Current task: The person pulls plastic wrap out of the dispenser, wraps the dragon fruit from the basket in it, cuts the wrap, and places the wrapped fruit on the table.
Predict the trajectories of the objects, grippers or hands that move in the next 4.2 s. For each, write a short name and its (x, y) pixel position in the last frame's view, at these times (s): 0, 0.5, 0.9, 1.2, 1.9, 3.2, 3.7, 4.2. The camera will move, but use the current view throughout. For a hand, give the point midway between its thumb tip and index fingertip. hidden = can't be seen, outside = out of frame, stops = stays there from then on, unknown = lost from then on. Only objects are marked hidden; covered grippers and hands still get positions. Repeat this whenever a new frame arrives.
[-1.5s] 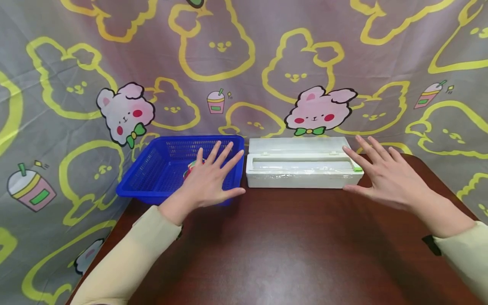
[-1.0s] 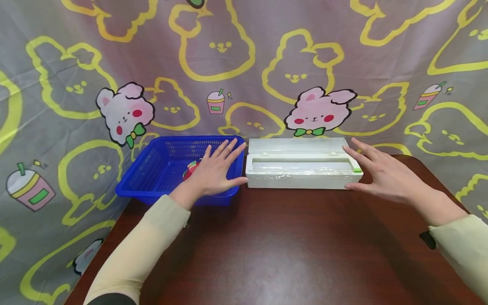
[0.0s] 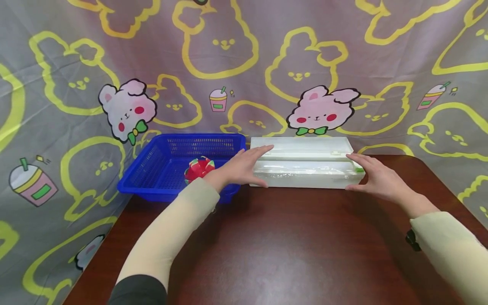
clear plastic wrap sheet: (305, 171) (305, 171) (306, 172) (305, 172) (305, 168) (304, 164) stops
left hand: (271, 166) (267, 174) (266, 174) (265, 173) (261, 167) (261, 160) (261, 157) (261, 154)
right hand: (348, 174) (349, 177) (350, 179) (350, 178) (352, 172) (351, 160) (349, 157) (348, 155)

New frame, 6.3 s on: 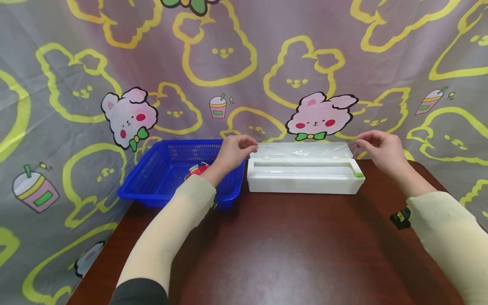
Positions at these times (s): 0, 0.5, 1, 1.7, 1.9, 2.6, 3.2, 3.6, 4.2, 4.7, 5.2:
clear plastic wrap sheet: (306, 157) (307, 153) (308, 148) (310, 140) (310, 138) (314, 131) (316, 125) (317, 121) (319, 116) (321, 112) (323, 109)
left hand: (257, 146) (255, 138) (254, 130) (252, 115) (250, 111) (248, 100) (245, 89) (245, 80) (242, 72) (241, 66) (240, 60)
right hand: (358, 141) (364, 134) (370, 126) (376, 114) (379, 110) (390, 96) (401, 83) (410, 73) (419, 58) (429, 50) (440, 42)

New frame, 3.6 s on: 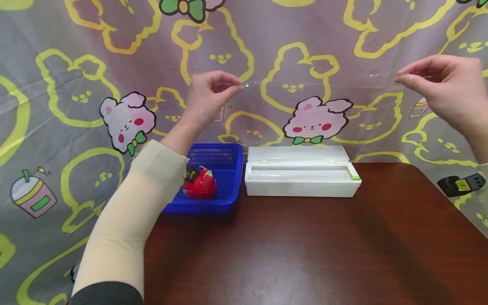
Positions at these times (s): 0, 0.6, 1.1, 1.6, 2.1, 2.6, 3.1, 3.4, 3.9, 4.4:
clear plastic wrap sheet: (313, 125) (315, 120) (316, 116) (318, 112) (319, 116) (319, 144) (319, 177) (315, 192) (312, 205) (310, 216)
left hand: (242, 85) (239, 77) (238, 71) (237, 66) (236, 73) (239, 117) (238, 164) (240, 187) (244, 203) (250, 230)
right hand: (401, 78) (409, 65) (418, 57) (428, 49) (436, 52) (423, 92) (413, 148) (403, 173) (393, 195) (386, 226)

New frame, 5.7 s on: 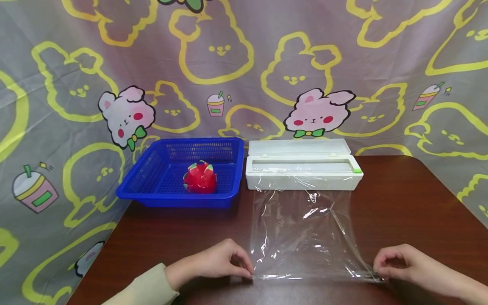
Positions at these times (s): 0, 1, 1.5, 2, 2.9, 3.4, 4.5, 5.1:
left hand: (251, 278) (248, 291) (248, 292) (244, 288) (232, 260) (221, 238) (206, 197) (201, 175)
right hand: (380, 274) (378, 296) (378, 299) (387, 303) (357, 271) (357, 278) (359, 281) (360, 281)

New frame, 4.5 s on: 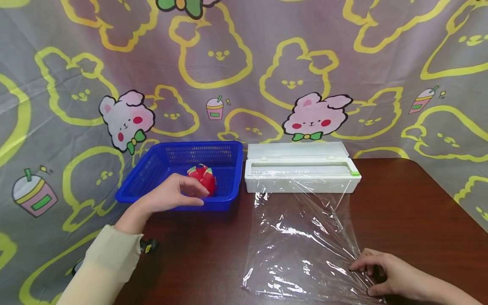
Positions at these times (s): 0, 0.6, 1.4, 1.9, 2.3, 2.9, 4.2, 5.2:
left hand: (205, 199) (201, 178) (201, 173) (206, 175) (203, 181) (207, 178) stops

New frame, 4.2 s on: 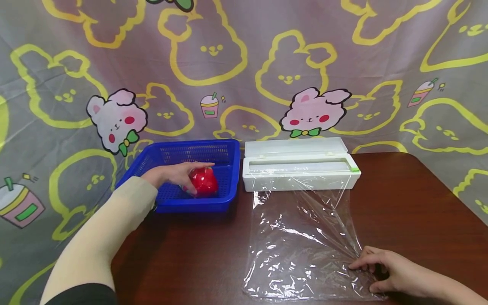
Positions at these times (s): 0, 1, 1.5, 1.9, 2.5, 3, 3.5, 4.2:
red dragon fruit: (201, 180) (201, 180) (200, 178) (200, 172) (201, 158) (224, 159) (257, 167) (285, 191)
left hand: (205, 180) (207, 180) (205, 179) (205, 173) (207, 156) (231, 157) (263, 166) (293, 192)

